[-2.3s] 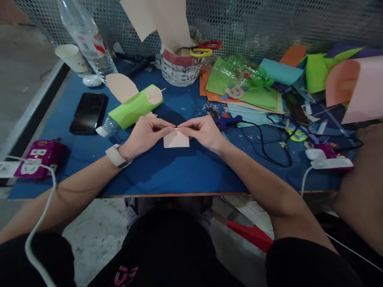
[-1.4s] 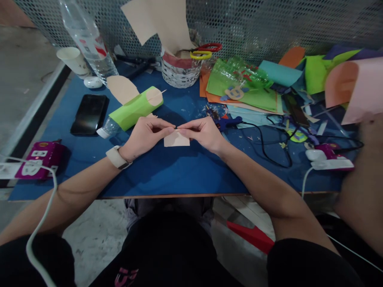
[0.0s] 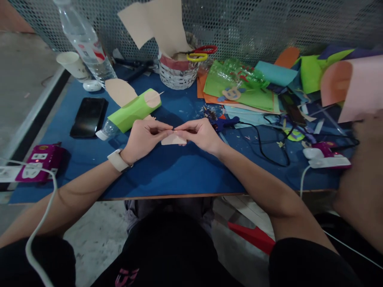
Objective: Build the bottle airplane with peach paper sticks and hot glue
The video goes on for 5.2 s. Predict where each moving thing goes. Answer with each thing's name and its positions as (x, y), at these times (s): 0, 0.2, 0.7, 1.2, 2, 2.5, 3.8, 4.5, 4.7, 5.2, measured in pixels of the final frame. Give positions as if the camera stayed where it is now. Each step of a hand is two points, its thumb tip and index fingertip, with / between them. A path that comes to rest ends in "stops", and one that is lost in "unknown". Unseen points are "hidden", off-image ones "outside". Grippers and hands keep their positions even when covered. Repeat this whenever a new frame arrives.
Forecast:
small peach paper piece: (174, 139) (175, 140) (176, 139) (175, 136) (173, 136) (173, 134) (176, 145) (180, 153) (180, 144) (176, 135)
left hand: (173, 131)/(173, 130) (174, 132)/(174, 132) (176, 134)/(175, 132) (173, 132)/(174, 130) (173, 131)/(173, 134) (175, 131)/(172, 131) (180, 145)/(181, 134) (187, 154)/(188, 146) (185, 147)/(185, 139) (183, 137)/(178, 134)
right hand: (173, 135)/(173, 133) (174, 135)/(173, 134) (174, 136)/(174, 133) (175, 135)/(175, 131) (175, 136)/(175, 132) (174, 135)/(174, 132) (180, 143)/(175, 146) (181, 149)/(176, 149) (189, 136)/(185, 127) (226, 128)/(219, 120)

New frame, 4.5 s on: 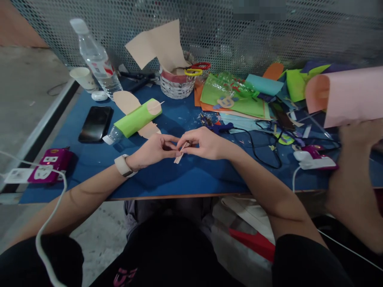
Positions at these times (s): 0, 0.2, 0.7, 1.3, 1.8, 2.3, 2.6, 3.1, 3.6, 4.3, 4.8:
small peach paper piece: (180, 155) (179, 148) (175, 139) (173, 136) (172, 134) (172, 134) (172, 135) stops
blue hot glue gun: (219, 128) (219, 128) (216, 130) (218, 121) (220, 112) (204, 129) (197, 134) (197, 135) (197, 135) (199, 130) (200, 127)
left hand: (186, 156)/(186, 149) (184, 150)/(184, 143) (182, 141)/(178, 139) (179, 137)/(174, 138) (179, 137)/(171, 136) (179, 135)/(173, 136) (179, 136)/(173, 136) (179, 136)/(173, 137) (179, 136)/(173, 137) (180, 138)/(174, 139) (180, 140)/(175, 140)
right hand: (180, 152)/(176, 152) (188, 140)/(184, 132) (221, 133)/(215, 126) unknown

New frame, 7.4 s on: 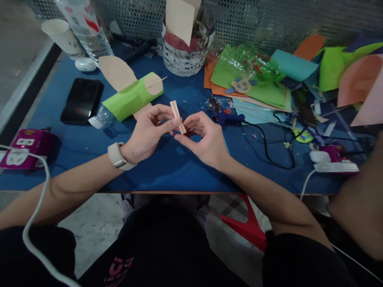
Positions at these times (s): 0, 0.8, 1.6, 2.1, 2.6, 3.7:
small peach paper piece: (178, 117) (177, 119) (178, 121) (181, 120) (176, 128) (177, 127)
left hand: (187, 120)/(175, 118) (186, 121)/(182, 109) (184, 128)/(181, 106) (179, 126)/(180, 99) (184, 133)/(186, 105) (188, 132)/(182, 106)
right hand: (169, 141)/(183, 129) (186, 125)/(188, 122) (186, 125)/(187, 125) (189, 125)/(189, 123) (184, 134)/(185, 129) (184, 135)/(189, 128)

